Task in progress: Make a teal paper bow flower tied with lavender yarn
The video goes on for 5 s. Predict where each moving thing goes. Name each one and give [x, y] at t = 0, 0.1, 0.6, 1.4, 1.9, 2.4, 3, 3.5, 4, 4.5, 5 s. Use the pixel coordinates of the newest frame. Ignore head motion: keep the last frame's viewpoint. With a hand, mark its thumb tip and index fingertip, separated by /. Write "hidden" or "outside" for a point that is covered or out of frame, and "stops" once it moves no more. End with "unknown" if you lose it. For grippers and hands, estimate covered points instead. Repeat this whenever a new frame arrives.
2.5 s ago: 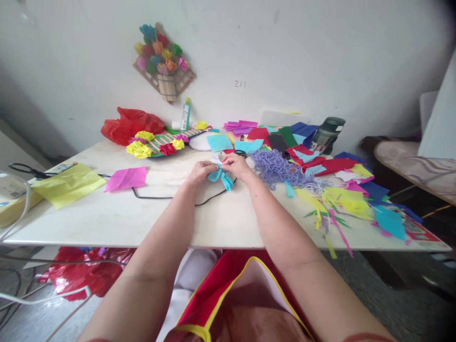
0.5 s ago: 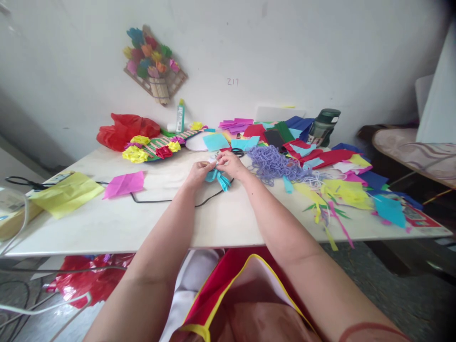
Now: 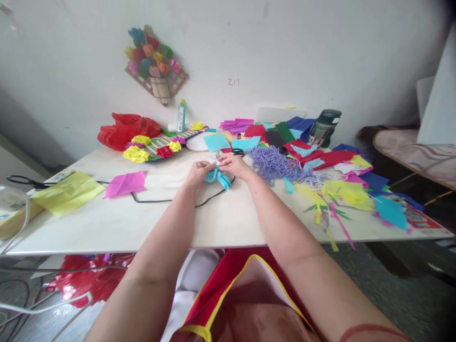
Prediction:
right hand: [218, 169]/[218, 169] [219, 170]/[218, 169] [217, 168]/[217, 169] [217, 168]/[216, 169] [219, 165]/[218, 168] [218, 165]/[216, 167] [219, 167]/[216, 165] [219, 166]/[217, 166] [219, 165]/[218, 167] [218, 163]/[216, 165] [220, 162]/[215, 158]

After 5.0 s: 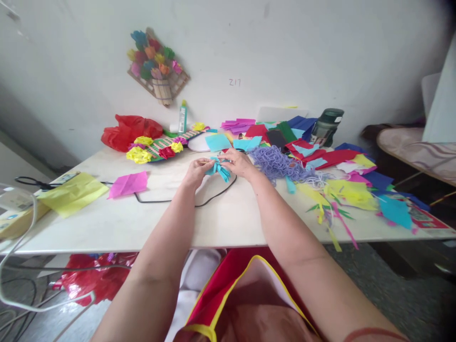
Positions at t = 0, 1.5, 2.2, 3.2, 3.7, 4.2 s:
left hand: [217, 162]/[214, 163] [217, 163]/[215, 164] [210, 159]/[212, 159] [214, 166]/[212, 158] [212, 166]/[211, 157] [211, 164]/[208, 156]
right hand: [222, 162]/[217, 159] [220, 165]/[217, 163] [219, 162]/[218, 164] [222, 160]/[220, 159] [223, 161]/[223, 161] [227, 159]/[228, 162]

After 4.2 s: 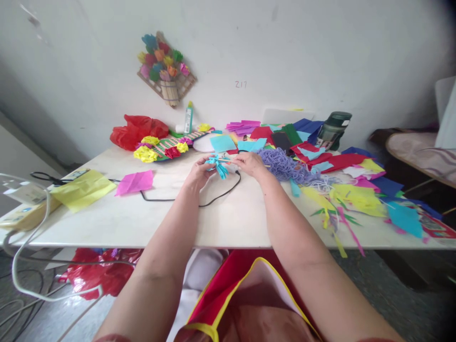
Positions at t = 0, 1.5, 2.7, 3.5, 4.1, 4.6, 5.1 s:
white hot glue gun: [230, 170] [230, 170] [226, 162] [238, 151] [235, 155] stops
right hand: [232, 160]/[233, 163] [238, 161]/[242, 165] [227, 167]/[224, 161] [234, 159]/[236, 160] [230, 166]/[236, 167] [231, 165]/[236, 167] [229, 166]/[231, 162]

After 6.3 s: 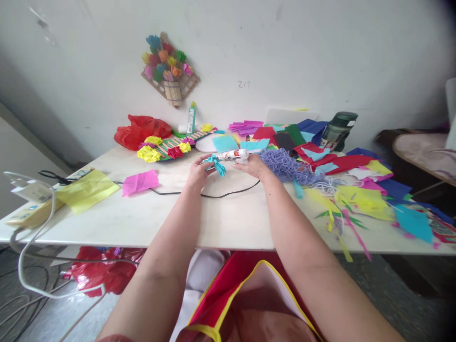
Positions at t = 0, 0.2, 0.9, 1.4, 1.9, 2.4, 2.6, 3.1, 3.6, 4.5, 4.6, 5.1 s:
teal paper bow flower: [216, 164] [214, 163] [205, 156] [213, 160] [216, 163] [218, 164] [218, 164] [219, 165] [220, 168] stops
white hot glue gun: [236, 156] [236, 155] [223, 168] [233, 171] stops
thin wooden stick: [269, 182] [269, 182] [269, 182] [269, 182] [251, 161] stops
left hand: [214, 163]/[210, 156] [212, 162]/[208, 155] [203, 156]/[196, 149] [211, 160]/[206, 153] [214, 162]/[210, 155] [215, 163]/[211, 156] [215, 163]/[212, 157] [216, 165]/[213, 157] [218, 166]/[215, 158] stops
right hand: [233, 166]/[234, 162] [234, 165]/[236, 163] [229, 172]/[225, 161] [243, 167]/[244, 164] [250, 164]/[247, 163] [239, 153]/[236, 154] [238, 157]/[238, 159] [237, 158]/[236, 159] stops

